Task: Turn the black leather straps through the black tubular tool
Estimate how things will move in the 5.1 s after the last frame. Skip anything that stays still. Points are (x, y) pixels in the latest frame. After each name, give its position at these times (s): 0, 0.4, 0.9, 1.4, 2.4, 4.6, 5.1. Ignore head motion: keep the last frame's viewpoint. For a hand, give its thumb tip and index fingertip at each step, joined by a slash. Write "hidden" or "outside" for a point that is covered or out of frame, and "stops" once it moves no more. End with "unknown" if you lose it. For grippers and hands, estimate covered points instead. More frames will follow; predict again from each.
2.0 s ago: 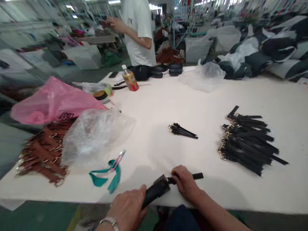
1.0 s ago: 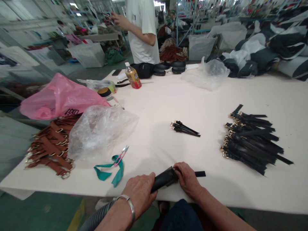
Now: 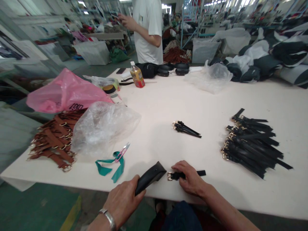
black tubular tool with hose: (150, 178) (148, 179) (164, 187) (166, 186) (168, 182) hidden hidden
black leather strap with gold buckle: (186, 175) (170, 184) (174, 178) (176, 175) (171, 187) hidden hidden
left hand: (140, 190)/(138, 186) (140, 192)/(137, 186) (155, 200)/(153, 191) (159, 198)/(156, 190) (160, 194)/(156, 189) unknown
right hand: (184, 180)/(172, 171) (177, 172)/(180, 173) (180, 168)/(179, 170) (180, 167)/(179, 168) (182, 167)/(179, 167) unknown

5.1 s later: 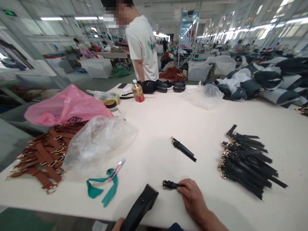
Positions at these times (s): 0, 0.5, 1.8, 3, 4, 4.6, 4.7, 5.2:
black tubular tool with hose: hidden hidden (158, 198) (165, 197) (164, 194) (164, 194) (164, 193) (151, 190)
black leather strap with gold buckle: (178, 186) (183, 190) (187, 193) (190, 192) (190, 193) (190, 193) (190, 194) (177, 203)
right hand: (183, 189)/(177, 191) (174, 191)/(172, 187) (178, 194)/(176, 195) (181, 190)/(176, 189) (182, 189)/(178, 188) (181, 189)/(178, 189) (181, 189)/(178, 188) (182, 203)/(171, 187)

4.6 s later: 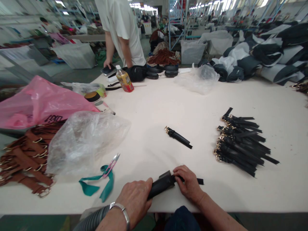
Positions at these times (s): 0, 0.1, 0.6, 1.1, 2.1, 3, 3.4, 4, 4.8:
black tubular tool with hose: (160, 185) (160, 185) (146, 184) (145, 190) (162, 191) (156, 181) (162, 186) (161, 186) (144, 186)
black leather strap with gold buckle: (186, 180) (186, 181) (173, 192) (162, 195) (171, 181) (166, 188) (169, 186) (168, 187) (165, 191)
left hand: (144, 199)/(149, 187) (146, 199)/(150, 187) (138, 200)/(136, 193) (137, 208)/(135, 201) (154, 207)/(152, 194) (152, 196)/(147, 191) (154, 203)/(150, 192) (153, 200)/(149, 194) (139, 202)/(135, 198)
right hand: (178, 178)/(174, 178) (178, 178)/(174, 178) (179, 191)/(167, 178) (173, 179)/(175, 180) (177, 175)/(172, 176) (177, 172)/(174, 173) (177, 172)/(174, 173) (177, 172)/(174, 173) (173, 184)/(170, 178)

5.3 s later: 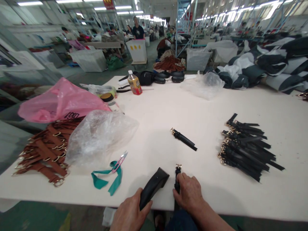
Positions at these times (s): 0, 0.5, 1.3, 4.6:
black tubular tool with hose: (153, 186) (158, 192) (172, 189) hidden
black leather strap with gold buckle: (178, 186) (183, 180) (183, 183) (212, 126)
left hand: (147, 201)/(143, 193) (151, 208)/(148, 197) (165, 202)/(159, 189) unknown
right hand: (178, 189)/(179, 183) (188, 185)/(181, 180) (189, 191)/(186, 179) (177, 179)/(174, 174)

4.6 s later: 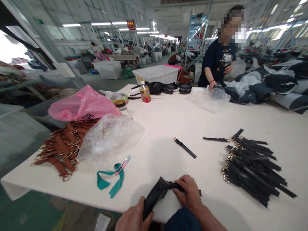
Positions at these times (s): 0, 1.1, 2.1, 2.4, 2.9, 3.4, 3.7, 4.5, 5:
black tubular tool with hose: hidden (157, 191) (155, 190) (154, 189) (159, 187) (157, 187) (156, 185) (155, 185) (155, 188)
right hand: (177, 190)/(175, 184) (175, 187)/(173, 190) (173, 183)/(172, 182) (172, 192)/(170, 184) (174, 189)/(173, 187) (175, 186)/(174, 187) stops

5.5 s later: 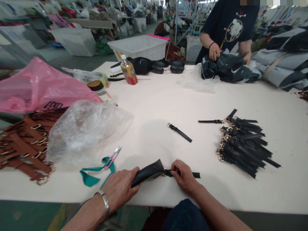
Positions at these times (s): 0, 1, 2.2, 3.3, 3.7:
black tubular tool with hose: (147, 173) (144, 180) (156, 189) (158, 181) (161, 176)
black leather strap with gold buckle: (181, 174) (180, 174) (183, 179) stops
left hand: (136, 184)/(138, 177) (132, 193)/(134, 185) (143, 204)/(147, 188) (147, 193)/(147, 183) (152, 187)/(150, 181)
right hand: (174, 172)/(173, 173) (177, 177)/(177, 175) (179, 184)/(179, 180) (180, 184)/(180, 181) (180, 184)/(181, 181)

